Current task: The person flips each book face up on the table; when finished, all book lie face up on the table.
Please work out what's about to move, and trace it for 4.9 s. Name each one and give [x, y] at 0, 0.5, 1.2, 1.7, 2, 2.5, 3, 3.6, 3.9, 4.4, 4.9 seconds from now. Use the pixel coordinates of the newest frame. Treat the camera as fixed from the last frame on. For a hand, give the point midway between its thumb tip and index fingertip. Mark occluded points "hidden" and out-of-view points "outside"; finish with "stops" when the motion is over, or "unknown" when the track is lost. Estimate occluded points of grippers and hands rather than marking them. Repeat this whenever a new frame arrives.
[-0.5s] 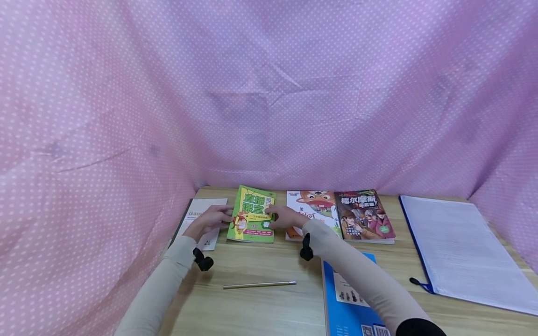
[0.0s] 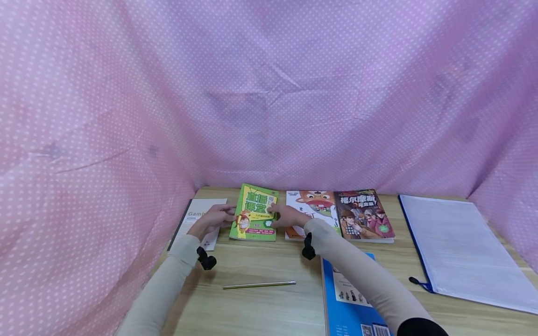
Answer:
left hand: [234, 213] [236, 212] [238, 213] [238, 214] [238, 214] [238, 215] [238, 209] [292, 229] [318, 254] [331, 281] [331, 297]

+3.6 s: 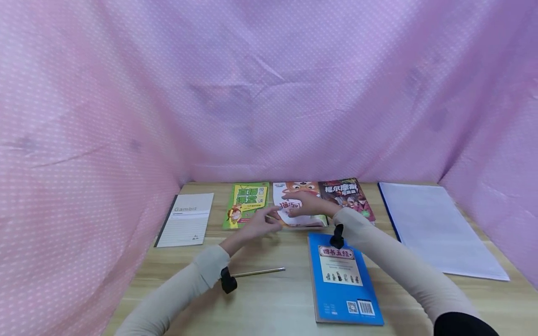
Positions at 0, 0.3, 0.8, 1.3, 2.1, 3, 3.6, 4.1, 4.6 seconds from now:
left hand: [280, 219] [306, 242] [319, 266] [319, 280] stops
right hand: [283, 208] [300, 215] [329, 237] [344, 256] [349, 246] [356, 247] [356, 246] [355, 246] [358, 240]

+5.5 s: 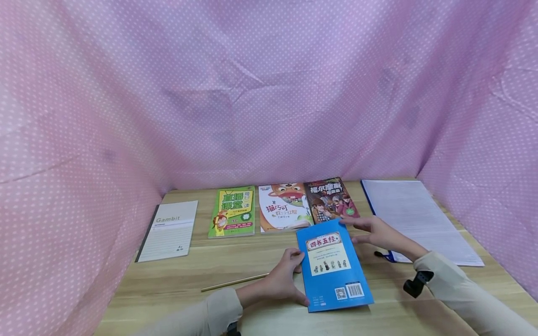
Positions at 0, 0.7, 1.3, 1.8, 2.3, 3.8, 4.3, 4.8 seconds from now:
blue book: [331, 263] [331, 264] [332, 262] [330, 261] [328, 261] [314, 258] [311, 257] [307, 256]
left hand: [308, 278] [309, 278] [311, 277] [311, 277] [312, 272] [307, 242] [304, 234] [299, 231]
right hand: [344, 231] [343, 227] [341, 229] [334, 224] [330, 222] [310, 217] [306, 221] [302, 227]

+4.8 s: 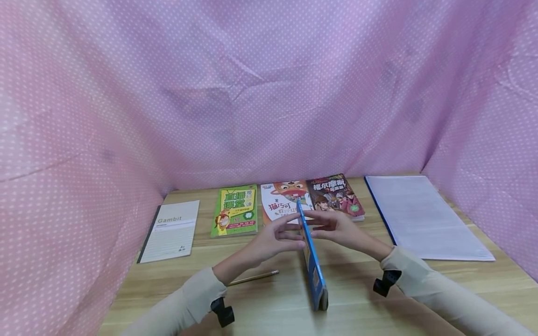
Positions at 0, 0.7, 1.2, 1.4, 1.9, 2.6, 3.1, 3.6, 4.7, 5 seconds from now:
blue book: [311, 254] [302, 257] [301, 258] [299, 258] [295, 259] [291, 261] [291, 263] [292, 264] [305, 264] [308, 264]
left hand: [302, 229] [290, 229] [287, 229] [284, 229] [278, 233] [269, 238] [266, 242] [265, 247] [275, 253] [277, 254]
right hand: [305, 225] [298, 235] [298, 241] [297, 242] [295, 245] [296, 248] [296, 250] [298, 250] [314, 250] [316, 249]

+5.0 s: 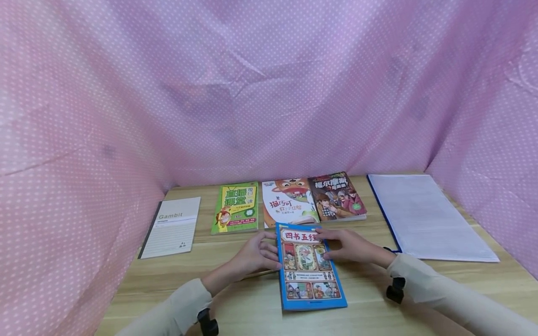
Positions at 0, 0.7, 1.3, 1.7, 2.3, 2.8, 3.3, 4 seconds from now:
blue book: [308, 264] [316, 264] [320, 263] stops
left hand: [278, 253] [285, 252] [290, 254] [290, 255] [292, 257] stops
right hand: [317, 249] [324, 248] [327, 247] stops

